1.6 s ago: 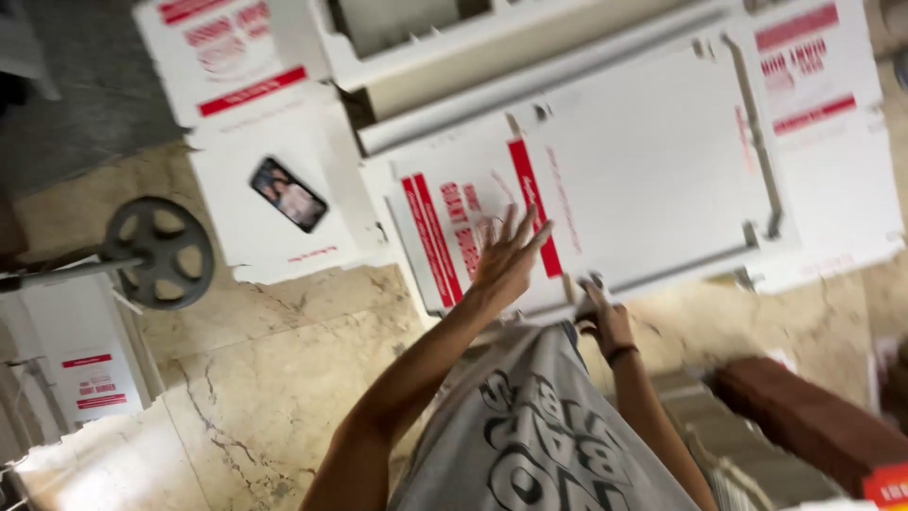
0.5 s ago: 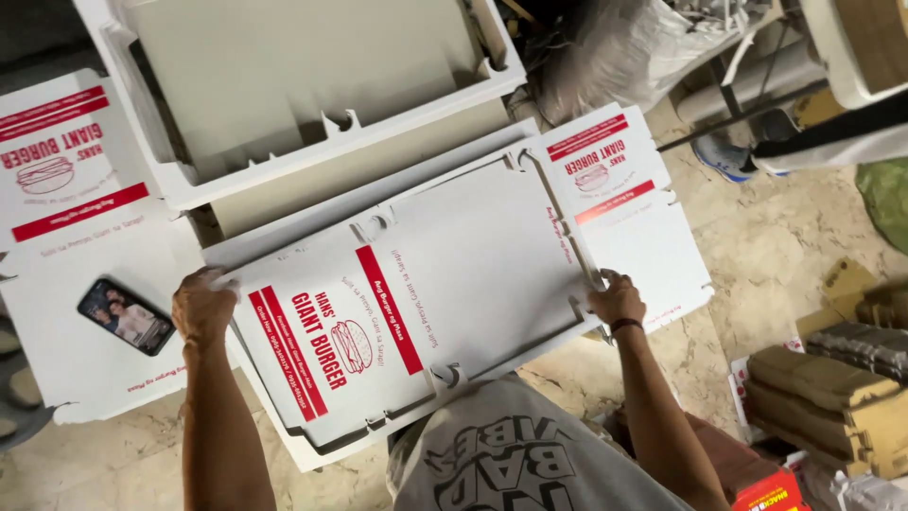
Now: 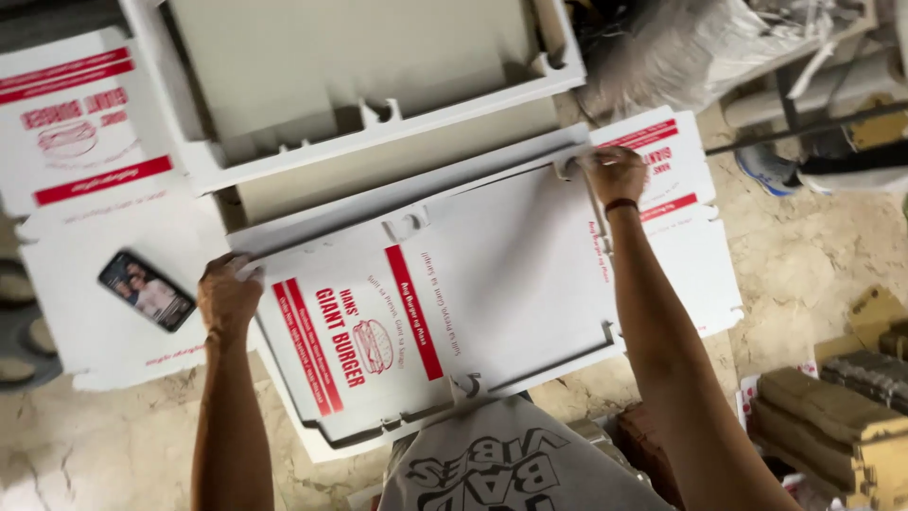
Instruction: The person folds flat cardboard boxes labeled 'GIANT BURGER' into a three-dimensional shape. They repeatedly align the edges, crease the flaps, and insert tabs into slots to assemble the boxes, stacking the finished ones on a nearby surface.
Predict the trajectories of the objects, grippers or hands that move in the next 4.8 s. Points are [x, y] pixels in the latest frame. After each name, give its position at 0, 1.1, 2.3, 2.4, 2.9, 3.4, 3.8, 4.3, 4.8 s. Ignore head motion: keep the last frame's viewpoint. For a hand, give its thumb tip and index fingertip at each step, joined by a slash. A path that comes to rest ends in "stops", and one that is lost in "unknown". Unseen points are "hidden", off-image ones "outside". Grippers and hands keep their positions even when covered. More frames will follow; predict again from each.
white cardboard offcut frame: [433, 298] [445, 298] [435, 286] [431, 293] [416, 297] [423, 304] [448, 295] [471, 293] [464, 270]
left hand: [259, 268]/[248, 254] [259, 272]/[254, 259] [273, 278]/[208, 239] [259, 310]/[199, 295] [303, 418]/[302, 414] [298, 416]/[292, 412] [292, 428]/[284, 412] [202, 435]/[214, 406] [75, 437]/[66, 425]
right hand: [593, 154]/[588, 152] [671, 178]/[661, 176] [605, 160]/[585, 136] [631, 183]/[628, 165] [607, 258]/[610, 246] [602, 239]/[612, 257] [611, 248]/[612, 245] [656, 202]/[656, 219] [740, 121]/[784, 157]

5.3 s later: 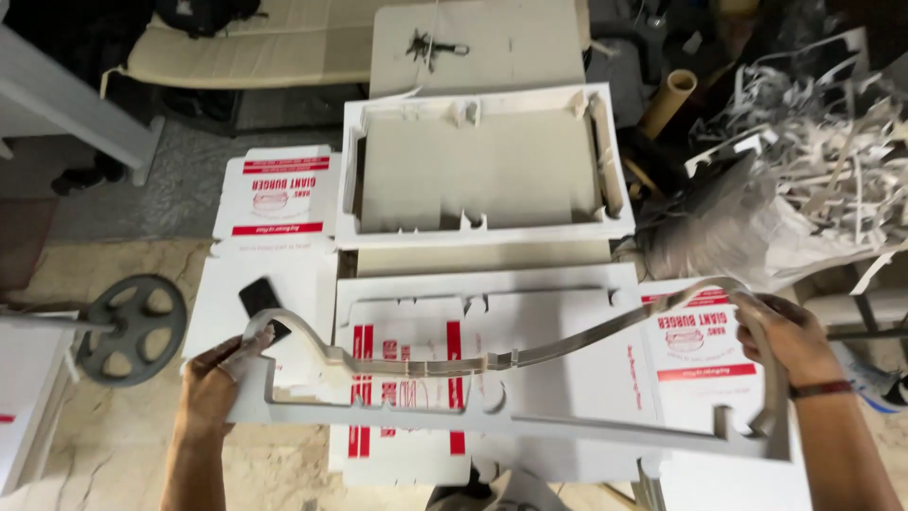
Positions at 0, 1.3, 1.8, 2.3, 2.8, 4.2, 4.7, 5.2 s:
white cardboard offcut frame: [511, 386] [485, 175] [487, 165] [479, 163] stops
bunch of die-cut Giant Burger box blanks: [497, 386] [497, 386] [497, 386] [484, 372] [483, 374] [787, 500] [713, 391] [716, 395]
left hand: [269, 335]/[267, 330] [368, 256]/[377, 245] [362, 238]/[372, 241] [361, 371]/[319, 344] [348, 376]/[342, 363] [744, 322]/[759, 314] [691, 284]/[683, 260] [681, 295]/[683, 289]
right hand: [731, 296]/[743, 308] [591, 237]/[584, 229] [598, 239]/[591, 231] [630, 387]/[666, 368] [624, 361]/[650, 360] outside outside [761, 503]/outside

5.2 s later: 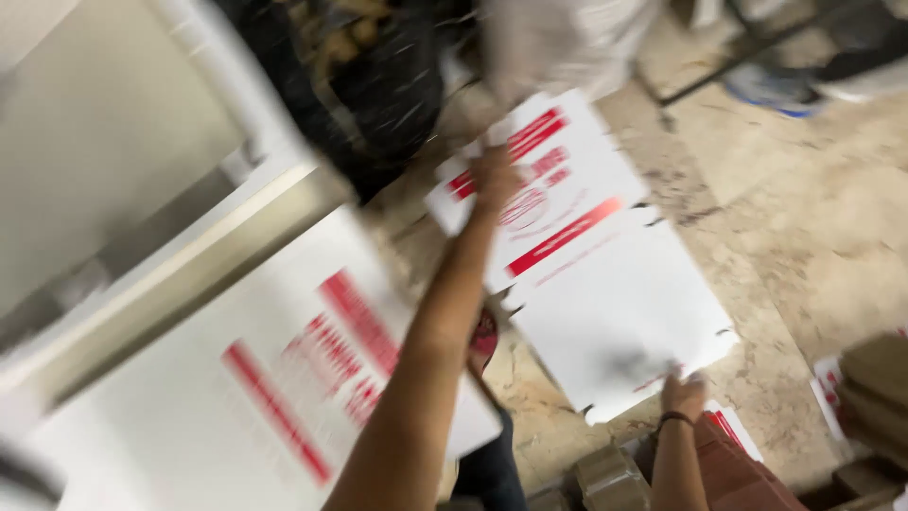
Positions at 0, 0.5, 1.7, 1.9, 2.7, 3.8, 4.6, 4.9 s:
bunch of untrimmed Giant Burger cardboard sheets: [263, 405] [260, 420] [206, 475] [230, 453] [199, 480] [203, 464] [209, 469] [248, 443]
left hand: [508, 165]/[506, 156] outside outside outside outside [313, 494]/[332, 480] outside outside
right hand: [675, 358]/[683, 377] [491, 360]/[498, 350] [428, 389]/[459, 389] [432, 405]/[456, 400] [422, 406]/[462, 380] [420, 406]/[451, 393] [471, 419]/[467, 397] [475, 412]/[479, 386]

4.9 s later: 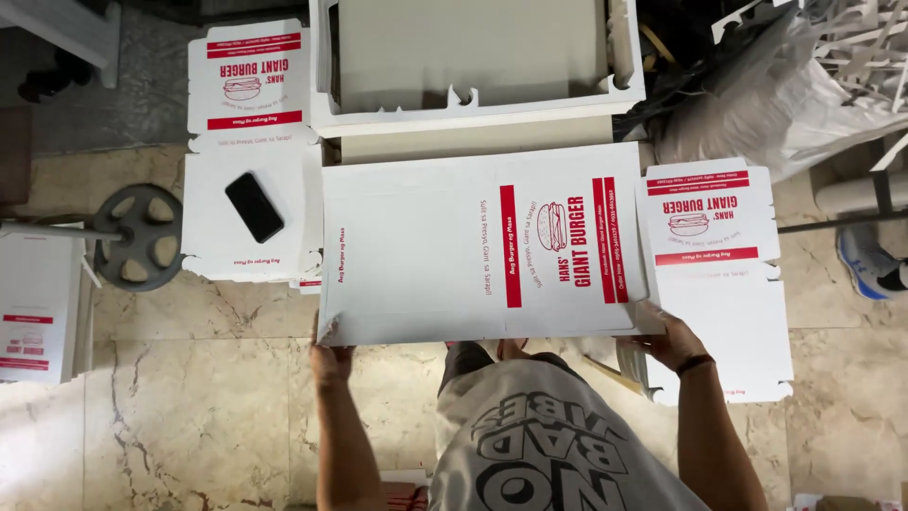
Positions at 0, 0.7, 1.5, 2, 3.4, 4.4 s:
bunch of untrimmed Giant Burger cardboard sheets: [485, 244] [462, 270] [462, 246] [451, 251] [462, 255] [469, 247]
left hand: [333, 319]/[318, 309] [319, 353]/[313, 333] [582, 289]/[565, 222] [555, 202]/[547, 156] [544, 246]/[580, 212] [482, 329]/[504, 329]
right hand: [644, 300]/[636, 296] [613, 331]/[606, 318] [624, 317]/[605, 332] [654, 302]/[637, 304] [588, 176]/[596, 171] [496, 338]/[497, 351]

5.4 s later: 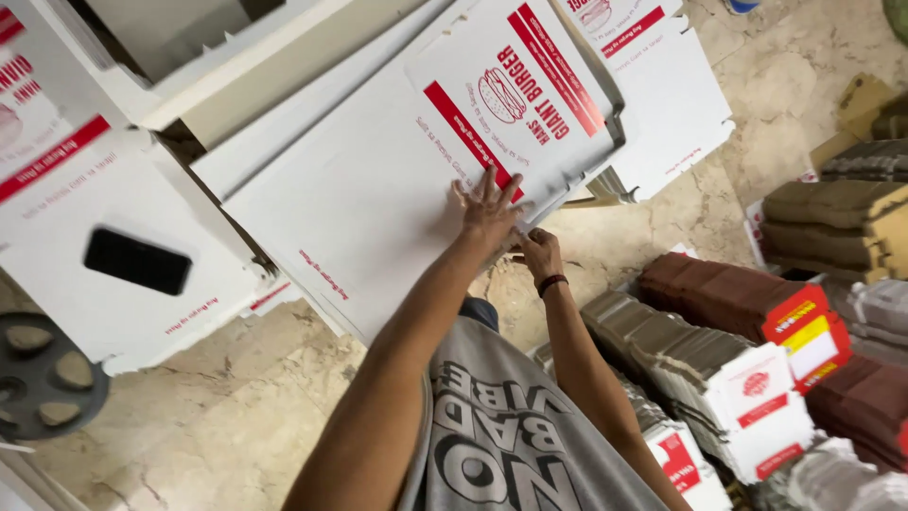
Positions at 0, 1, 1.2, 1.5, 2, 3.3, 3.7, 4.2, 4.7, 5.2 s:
bunch of untrimmed Giant Burger cardboard sheets: [433, 149] [439, 166] [444, 162] [446, 160] [442, 165] [435, 189] [436, 191] [458, 165] [461, 173] [521, 95]
left hand: [495, 229]/[528, 208] [498, 228]/[514, 172] [502, 229]/[512, 172] [471, 247]/[492, 193] [483, 240]/[495, 191] [371, 315]/[405, 261] [356, 302]/[401, 255] [399, 239]/[391, 189] [447, 83]/[402, 65] [436, 75]/[414, 66]
right hand: [518, 231]/[516, 236] [511, 227]/[515, 252] [511, 228]/[513, 254] [501, 230]/[513, 260] [498, 239]/[508, 261] [391, 335]/[398, 357] [389, 332]/[389, 358] [401, 342]/[416, 340] [458, 283]/[451, 282] [519, 244]/[512, 236]

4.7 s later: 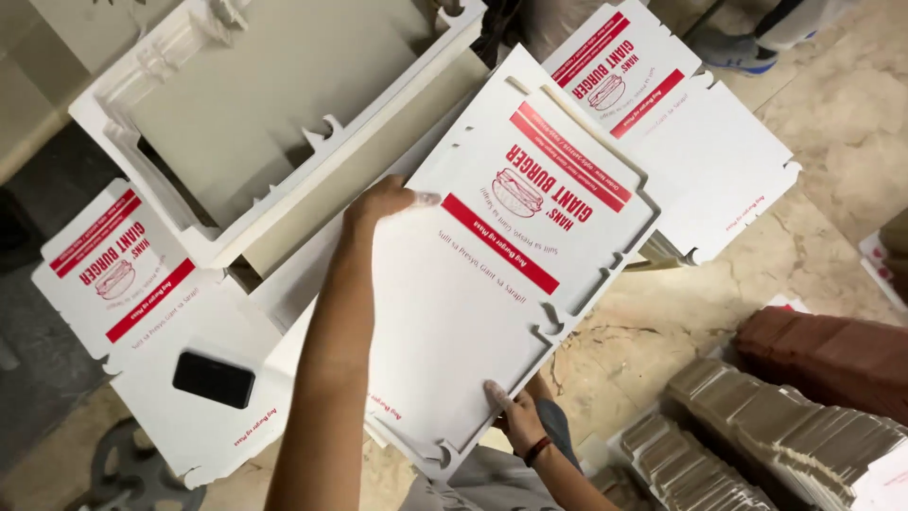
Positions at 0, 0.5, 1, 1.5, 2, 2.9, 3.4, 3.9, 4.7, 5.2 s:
bunch of untrimmed Giant Burger cardboard sheets: [475, 270] [503, 201] [367, 285] [440, 278] [427, 286] [432, 286] [431, 289] [418, 278] [423, 268] [428, 273]
left hand: [441, 195]/[406, 184] [381, 223]/[372, 211] [224, 247]/[171, 240] unknown
right hand: [490, 382]/[487, 378] [546, 336]/[539, 326] [518, 167]/[510, 149] [450, 162]/[433, 141] [563, 155]/[569, 132] [559, 125]/[571, 122] [576, 148]/[579, 142] [571, 132]/[573, 139] [626, 198]/[631, 193] [638, 216]/[641, 227]

